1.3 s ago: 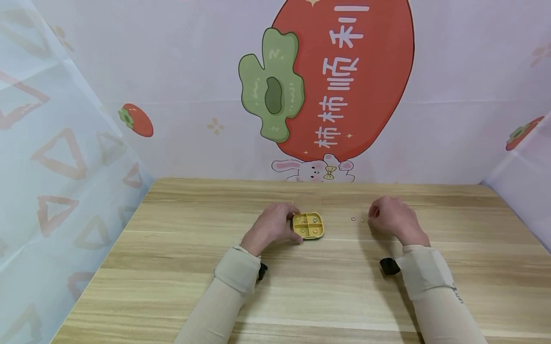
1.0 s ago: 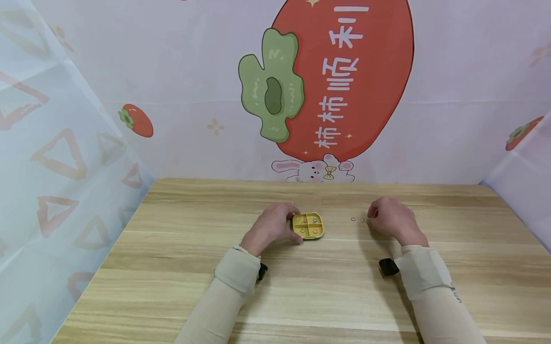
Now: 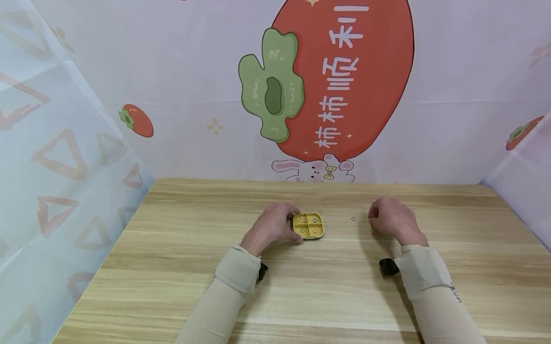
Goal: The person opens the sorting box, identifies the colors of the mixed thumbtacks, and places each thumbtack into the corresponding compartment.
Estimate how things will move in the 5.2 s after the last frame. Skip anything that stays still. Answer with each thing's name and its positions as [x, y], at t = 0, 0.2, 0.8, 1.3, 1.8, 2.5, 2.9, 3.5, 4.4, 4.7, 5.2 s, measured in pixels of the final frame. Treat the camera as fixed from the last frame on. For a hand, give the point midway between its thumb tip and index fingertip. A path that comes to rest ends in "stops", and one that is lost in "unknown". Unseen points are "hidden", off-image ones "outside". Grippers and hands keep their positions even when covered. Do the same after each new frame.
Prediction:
orange-red thumbtack: hidden hidden hidden hidden hidden hidden [332, 222] [322, 224] [319, 228] stops
right hand: [370, 222] [371, 222] [373, 222] [372, 222] [364, 219] [341, 221] [331, 224] [320, 229] stops

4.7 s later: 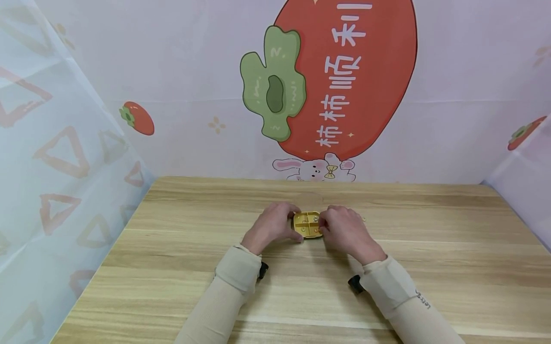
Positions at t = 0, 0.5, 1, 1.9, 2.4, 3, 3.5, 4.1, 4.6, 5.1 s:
right hand: [319, 230] [319, 230] [319, 230] [332, 219] [351, 210] [360, 213] [363, 218] stops

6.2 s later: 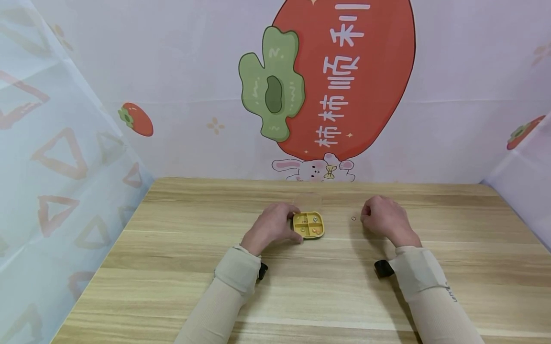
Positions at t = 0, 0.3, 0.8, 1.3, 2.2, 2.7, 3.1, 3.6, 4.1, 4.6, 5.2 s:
yellow-green thumbtack: [362, 218] [359, 216] [351, 214] [332, 218] [310, 227] [306, 228] stops
right hand: [366, 220] [361, 218] [350, 216] [331, 221] [307, 230] [303, 231] [302, 232] [301, 231] [303, 230] [311, 223] [328, 215]

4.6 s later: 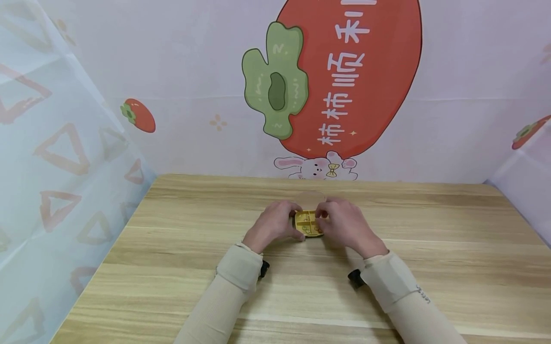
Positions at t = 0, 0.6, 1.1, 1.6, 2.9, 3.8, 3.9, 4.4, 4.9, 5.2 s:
right hand: [313, 222] [331, 214] [341, 212] [350, 212] [355, 218] stops

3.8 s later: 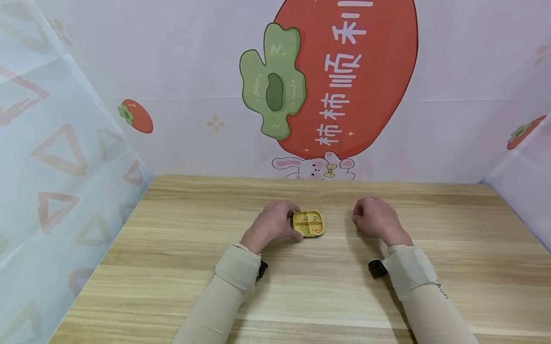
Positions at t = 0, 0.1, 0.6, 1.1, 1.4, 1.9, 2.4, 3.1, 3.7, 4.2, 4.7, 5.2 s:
dark-rimmed metallic thumbtack: [353, 218] [353, 218] [354, 218] [354, 218] [354, 217] [354, 218] [351, 216] [328, 213] [311, 214] [309, 214] [305, 214] [304, 214]
right hand: [353, 219] [353, 219] [354, 220] [354, 219] [353, 218] [353, 218] [352, 217] [327, 215] [309, 217] [306, 216] [303, 216] [301, 217]

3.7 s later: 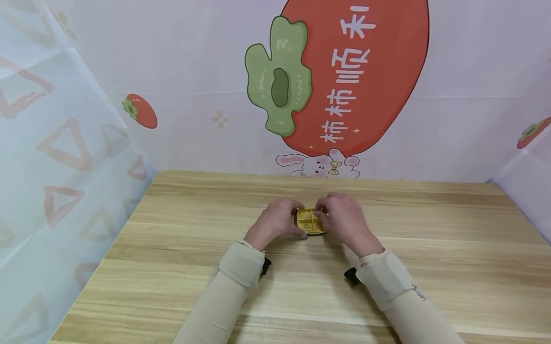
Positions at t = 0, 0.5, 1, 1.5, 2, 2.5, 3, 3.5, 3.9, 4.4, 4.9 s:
right hand: [313, 215] [311, 214] [307, 215] [305, 215] [305, 215] [305, 216] [306, 216] [308, 216] [317, 217] [331, 215] [338, 212]

